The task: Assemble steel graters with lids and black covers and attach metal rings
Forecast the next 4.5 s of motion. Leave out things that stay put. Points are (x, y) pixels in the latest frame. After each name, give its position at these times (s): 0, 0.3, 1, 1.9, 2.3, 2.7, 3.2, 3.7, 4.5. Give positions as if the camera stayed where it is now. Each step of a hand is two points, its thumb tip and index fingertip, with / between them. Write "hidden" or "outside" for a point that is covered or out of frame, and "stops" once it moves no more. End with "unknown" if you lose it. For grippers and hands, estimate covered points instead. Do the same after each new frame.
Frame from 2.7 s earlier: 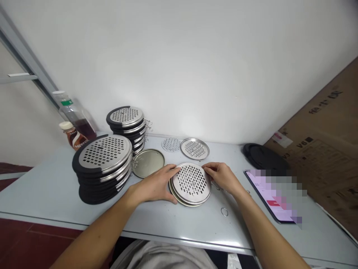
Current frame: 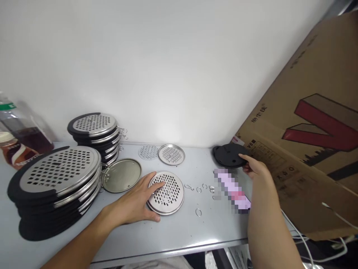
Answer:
round perforated steel grater: (166, 193) (166, 193) (165, 192) (163, 189) (165, 197) (167, 197) (169, 196) (171, 179) hidden
black round cover: hidden hidden (198, 178) (178, 190) (171, 197) (172, 198) (172, 197) (174, 184) (166, 202)
left hand: (157, 221)/(163, 183) (157, 224)/(164, 183) (158, 221)/(162, 182) (157, 215)/(161, 182) (155, 223)/(164, 187) (155, 220)/(163, 183) (163, 232)/(169, 186) (155, 189)/(154, 169) (147, 222)/(162, 187)

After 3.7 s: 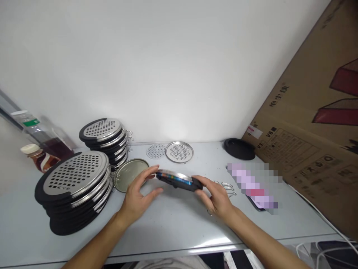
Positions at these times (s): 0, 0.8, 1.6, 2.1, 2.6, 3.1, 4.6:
black round cover: (179, 182) (174, 200) stops
small metal ring: (210, 211) (210, 211) (210, 211) (211, 210) (190, 191) (169, 172) (167, 175)
small metal hook clip: hidden hidden (200, 186) (205, 186) (204, 186) (173, 172) (169, 177)
left hand: (161, 188)/(159, 168) (156, 220)/(169, 186) (196, 207)/(198, 202) (211, 214)/(211, 213) (181, 179)/(181, 176) (168, 176)/(172, 168) (166, 173)/(167, 170)
right hand: (197, 190)/(192, 178) (192, 191)/(189, 191) (208, 188)/(198, 182) (212, 193)/(206, 187) (210, 187)/(205, 188) (174, 169)/(172, 168) (175, 179)/(169, 177)

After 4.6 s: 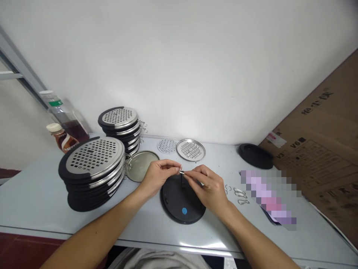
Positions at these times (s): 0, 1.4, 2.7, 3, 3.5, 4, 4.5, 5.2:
small metal ring: (180, 171) (180, 173) (181, 179) (181, 179) (181, 179) (180, 174) (181, 172) (185, 172)
left hand: (181, 169)/(181, 166) (185, 173)/(186, 169) (184, 179)/(185, 178) (184, 179)/(184, 177) (185, 178)/(186, 176) (180, 174)/(183, 174) (180, 170)/(183, 169) (183, 172)/(186, 171)
right hand: (189, 176)/(184, 173) (187, 179)/(184, 176) (188, 182)/(186, 181) (189, 182)/(184, 179) (189, 183)/(185, 180) (191, 183)/(185, 180) (190, 176)/(187, 176) (188, 173)/(187, 174)

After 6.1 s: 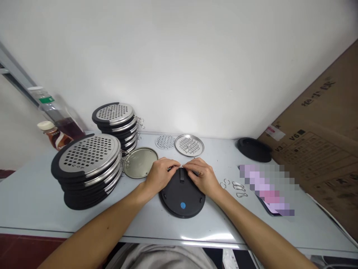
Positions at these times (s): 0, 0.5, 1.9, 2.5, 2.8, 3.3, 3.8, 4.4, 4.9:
round perforated steel grater: hidden hidden hidden hidden hidden hidden (183, 199) (93, 145) (86, 146)
black round cover: (182, 193) (182, 193) (182, 193) (182, 193) (182, 193) (187, 197) (184, 199) (87, 148) (81, 149)
small metal ring: (181, 166) (180, 166) (180, 167) (182, 167) (183, 168) (195, 169) (193, 180) (154, 162) (122, 147)
small metal hook clip: hidden hidden hidden hidden hidden (196, 165) (196, 175) (126, 162) (126, 162)
left hand: (177, 167)/(182, 167) (177, 172)/(183, 166) (177, 171)/(184, 171) (176, 172)/(187, 171) (176, 172)/(187, 170) (185, 243)/(191, 190) (175, 205)/(182, 195) (77, 135)/(80, 123) (56, 137)/(60, 133)
right hand: (189, 169)/(182, 168) (189, 169)/(181, 168) (189, 170)/(181, 171) (190, 171)/(184, 173) (191, 170)/(185, 172) (199, 165)/(193, 164) (196, 170)/(193, 169) (195, 170)/(190, 171) (194, 171)/(190, 172)

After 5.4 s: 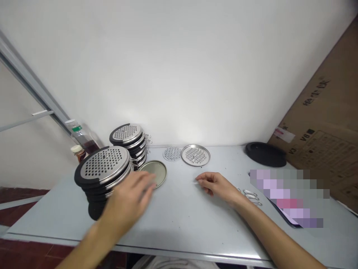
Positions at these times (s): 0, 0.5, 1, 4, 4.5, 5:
shallow round metal tray: (152, 174) (172, 193) (193, 202) (194, 200) (194, 200) (190, 202)
thin perforated mesh disc: (172, 153) (172, 153) (172, 153) (193, 199) (186, 199) (186, 199)
left hand: (149, 185)/(154, 175) (196, 223)/(198, 203) (180, 171)/(180, 163) (191, 219)/(194, 197) (177, 180)/(176, 178) (179, 185)/(179, 184)

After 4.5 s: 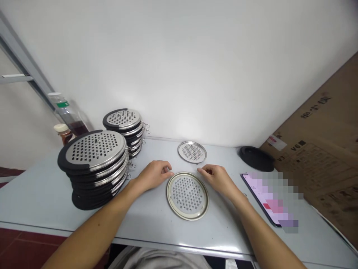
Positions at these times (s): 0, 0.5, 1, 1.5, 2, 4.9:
perforated steel lid: (192, 152) (192, 152) (192, 152) (199, 149) (186, 169) (181, 184)
left hand: (173, 174)/(172, 173) (174, 179)/(175, 178) (171, 176)/(173, 178) (174, 172)/(175, 166) (174, 163)/(173, 161) (169, 193)/(174, 170)
right hand: (198, 167)/(202, 176) (195, 179)/(194, 180) (199, 165)/(195, 160) (211, 156)/(208, 157) (205, 162)/(202, 159) (194, 203)/(186, 170)

